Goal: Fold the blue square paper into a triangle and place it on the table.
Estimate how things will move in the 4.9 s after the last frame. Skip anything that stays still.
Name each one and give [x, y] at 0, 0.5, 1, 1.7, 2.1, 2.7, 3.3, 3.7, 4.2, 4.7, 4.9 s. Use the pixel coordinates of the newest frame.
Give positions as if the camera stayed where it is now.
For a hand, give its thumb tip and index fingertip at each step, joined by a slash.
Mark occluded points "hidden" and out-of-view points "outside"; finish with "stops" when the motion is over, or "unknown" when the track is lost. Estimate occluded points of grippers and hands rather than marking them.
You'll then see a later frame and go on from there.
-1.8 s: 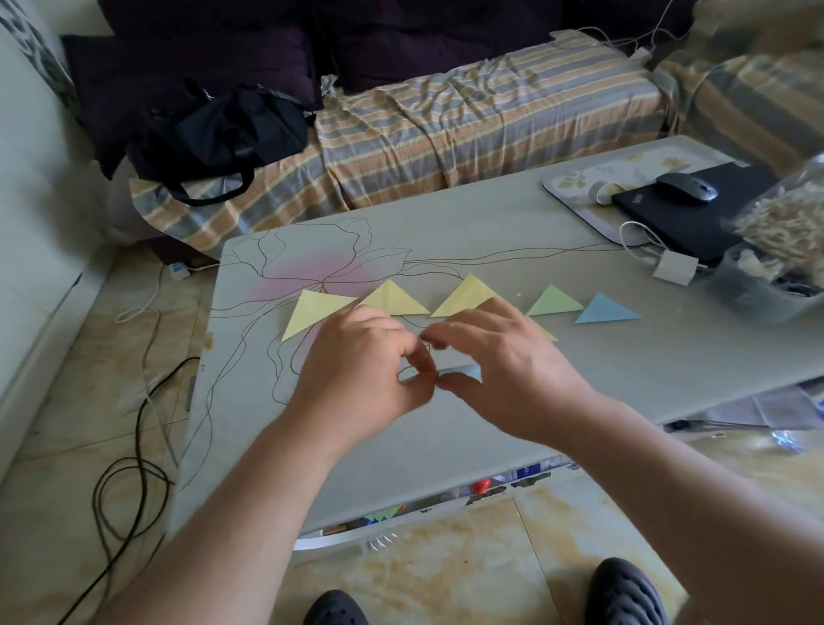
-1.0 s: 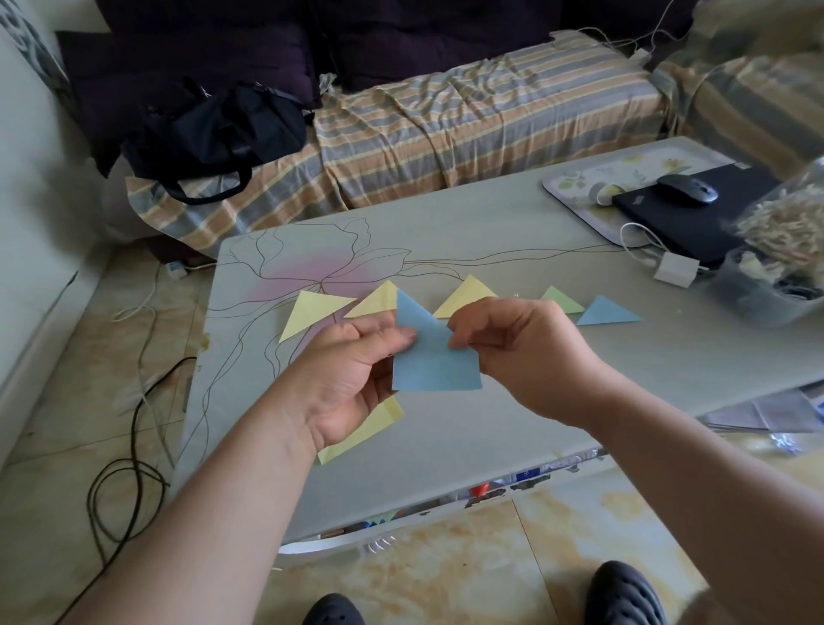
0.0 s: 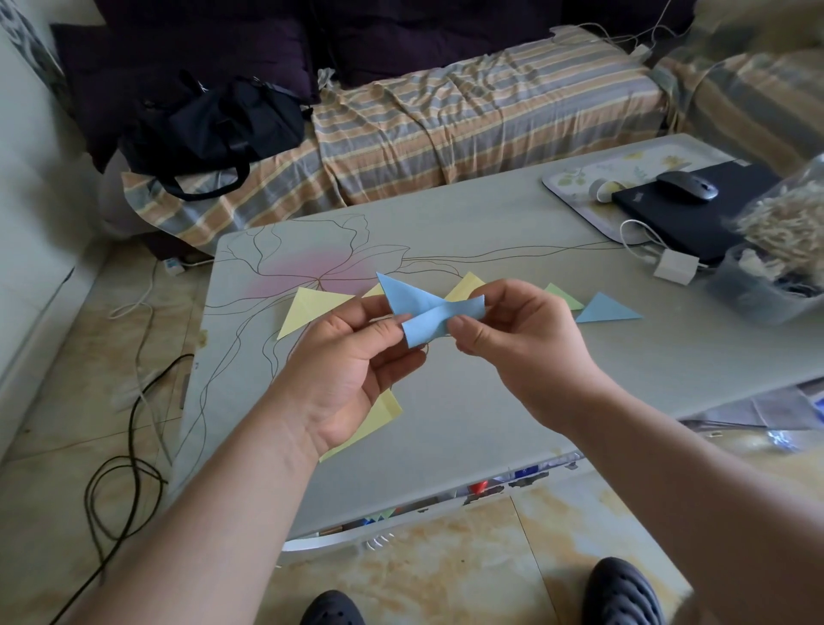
blue square paper: [429, 312] [430, 312] [432, 314] [435, 306] [431, 300] [413, 304] [428, 293] [426, 287] [420, 275] [371, 275] [382, 283]
left hand: [406, 327]/[417, 305] [427, 322]/[427, 313] [426, 331]/[425, 317] [431, 336]/[440, 326] [422, 331]/[431, 315] [401, 330]/[410, 316] [437, 329]/[440, 340] [434, 319]/[437, 332] [407, 300]/[424, 315] [355, 298]/[383, 309] [362, 305]/[391, 318]
right hand: [452, 328]/[466, 319] [453, 327]/[470, 313] [456, 329]/[467, 306] [440, 331]/[438, 337] [450, 322]/[450, 329] [460, 322]/[449, 336] [447, 331]/[454, 338] [446, 329]/[450, 333] [447, 317]/[473, 327] [452, 320]/[464, 328] [446, 313]/[447, 323]

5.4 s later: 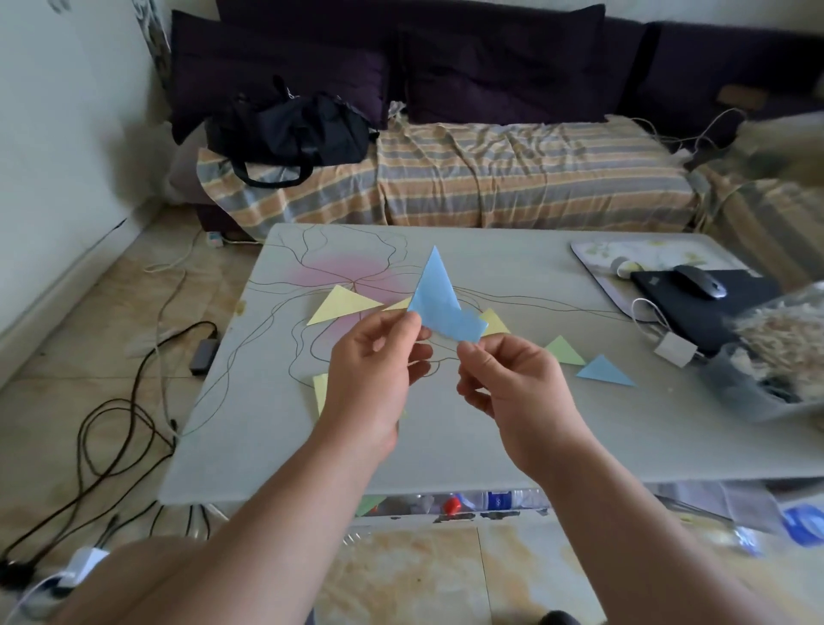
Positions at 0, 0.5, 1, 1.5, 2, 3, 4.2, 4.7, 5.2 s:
blue square paper: [442, 304] [463, 339] [467, 345] [465, 348] [457, 370] [448, 341] [470, 318] [475, 336] [479, 406]
left hand: [413, 316]/[423, 325] [430, 328]/[442, 341] [444, 342]/[459, 311] [436, 316]/[454, 329] [436, 376]/[451, 338] [424, 336]/[438, 321] [459, 358]/[464, 349] [459, 362]/[451, 357] [449, 393]/[465, 386]
right hand: [460, 346]/[470, 362] [478, 337]/[489, 335] [479, 346]/[489, 343] [474, 353]/[476, 337] [470, 361]/[469, 345] [471, 342]/[462, 348] [467, 345]/[467, 339] [498, 332]/[506, 319] [463, 369]/[476, 373]

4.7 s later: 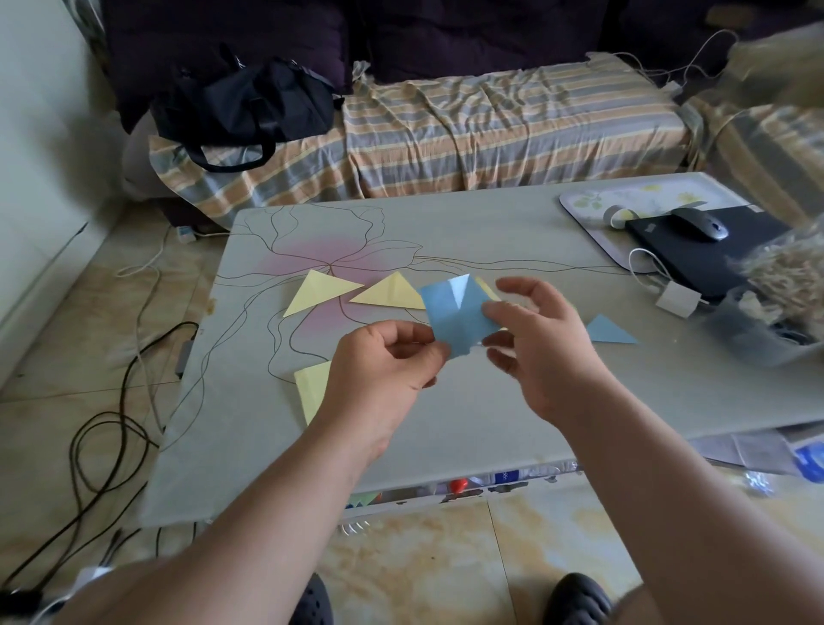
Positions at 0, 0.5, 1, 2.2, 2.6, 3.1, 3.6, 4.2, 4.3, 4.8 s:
blue square paper: [460, 313] [470, 390] [440, 364] [432, 369] [445, 356] [444, 359] [442, 361] [448, 360] [451, 359] [459, 355]
left hand: [444, 344]/[434, 339] [436, 379]/[453, 369] [423, 324]/[429, 330] [413, 317]/[425, 322] [422, 334]/[430, 307] [418, 317]/[434, 304] [421, 316]/[435, 305] [428, 323]/[441, 300] [430, 328]/[440, 308] [425, 323]/[425, 314]
right hand: [484, 306]/[493, 290] [449, 350]/[464, 354] [459, 329]/[465, 319] [447, 336]/[452, 351] [447, 317]/[451, 336] [451, 312]/[440, 329] [449, 312]/[439, 326] [437, 328]/[444, 308] [441, 331]/[452, 306] [434, 331]/[444, 325]

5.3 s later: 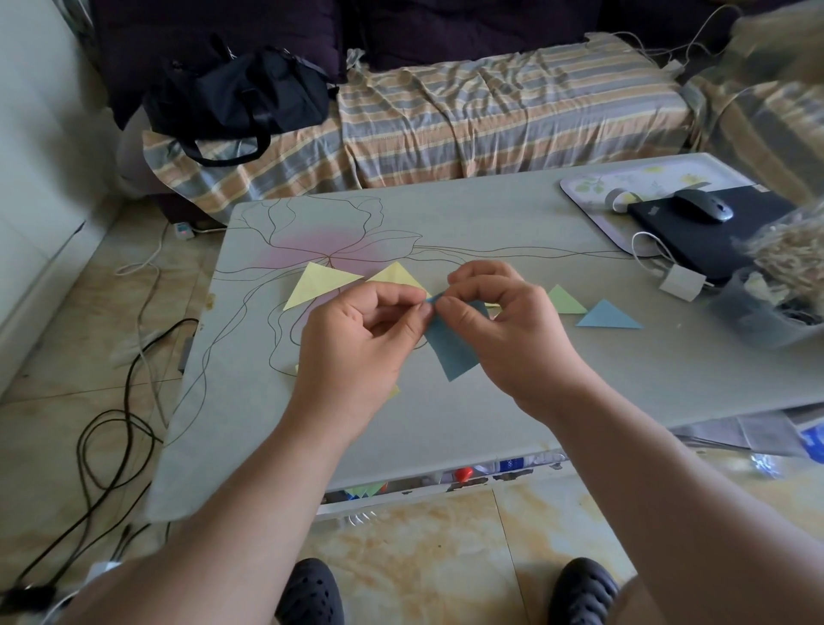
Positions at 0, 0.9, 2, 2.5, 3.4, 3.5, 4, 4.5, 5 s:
blue square paper: [455, 341] [451, 342] [455, 347] [455, 350] [457, 360] [459, 361] [454, 356] [450, 342] [424, 304]
left hand: [425, 310]/[423, 301] [417, 307]/[415, 293] [423, 312]/[425, 302] [418, 323]/[416, 298] [420, 321]/[421, 289] [422, 324]/[421, 288] [417, 323]/[420, 296] [418, 319]/[427, 316] [385, 308]/[387, 300]
right hand: [437, 298]/[439, 307] [433, 304]/[455, 275] [439, 305]/[454, 274] [438, 310]/[450, 277] [426, 324]/[441, 274] [427, 327]/[438, 276] [431, 337]/[439, 335] [439, 335]/[433, 330] [450, 344]/[440, 275]

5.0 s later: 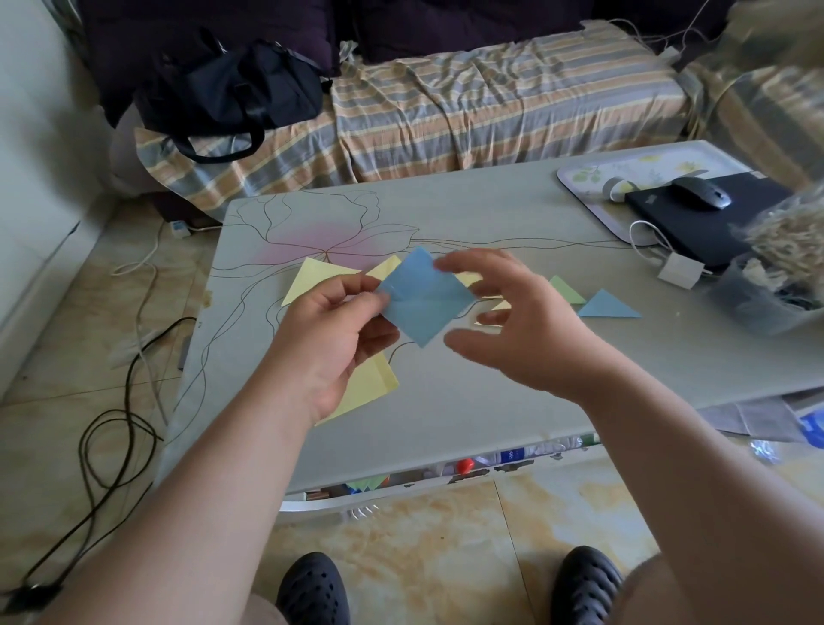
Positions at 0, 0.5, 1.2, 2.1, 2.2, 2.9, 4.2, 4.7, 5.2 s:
blue square paper: [422, 296] [450, 288] [443, 297] [450, 340] [451, 340] [449, 341] [444, 345] [444, 361] [431, 343]
left hand: [383, 301]/[385, 293] [404, 309]/[414, 307] [408, 293]/[410, 285] [418, 314]/[418, 301] [417, 315]/[416, 297] [411, 311]/[410, 307] [420, 309]/[429, 312] [441, 316]/[442, 326] [431, 309]/[428, 319]
right hand: [449, 335]/[438, 266] [440, 303]/[456, 309] [447, 302]/[483, 309] [439, 310]/[439, 316] [444, 309]/[437, 311] [442, 312]/[438, 312] [437, 300]/[436, 312] stops

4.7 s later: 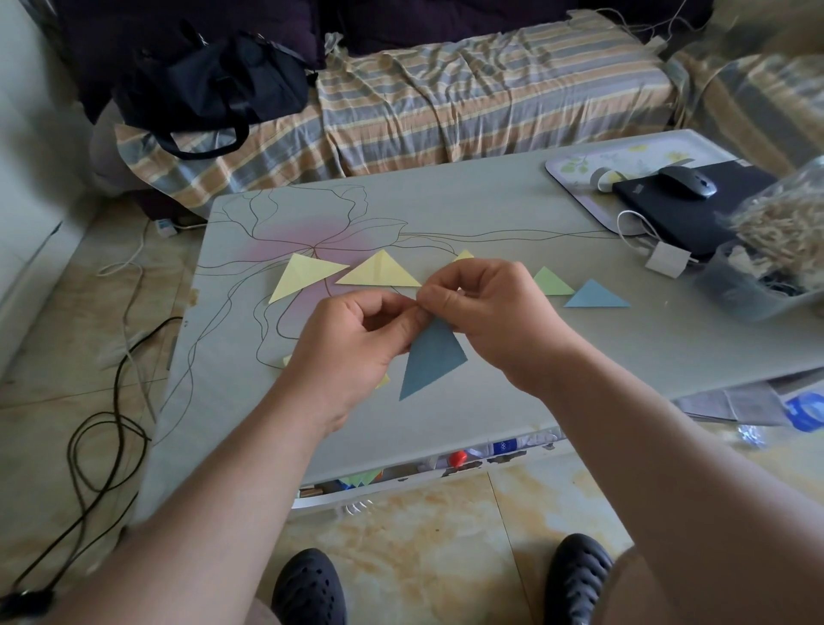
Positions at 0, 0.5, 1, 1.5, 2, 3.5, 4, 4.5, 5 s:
blue square paper: [431, 354] [418, 336] [408, 316] [419, 301] [431, 291] [436, 332] [433, 334] [421, 337] [415, 327]
left hand: [426, 309]/[429, 319] [417, 302]/[415, 312] [403, 294]/[406, 299] [396, 313]/[403, 316] [402, 318]/[407, 325] [414, 323]/[416, 326] [413, 321]/[417, 323] [406, 309]/[409, 320] [399, 301]/[405, 310]
right hand: [421, 292]/[428, 308] [421, 290]/[423, 306] [426, 321]/[433, 336] [438, 311]/[447, 323] [446, 302]/[458, 313] [413, 310]/[415, 319] [420, 304]/[426, 312] [432, 295]/[442, 302] [433, 280]/[424, 290]

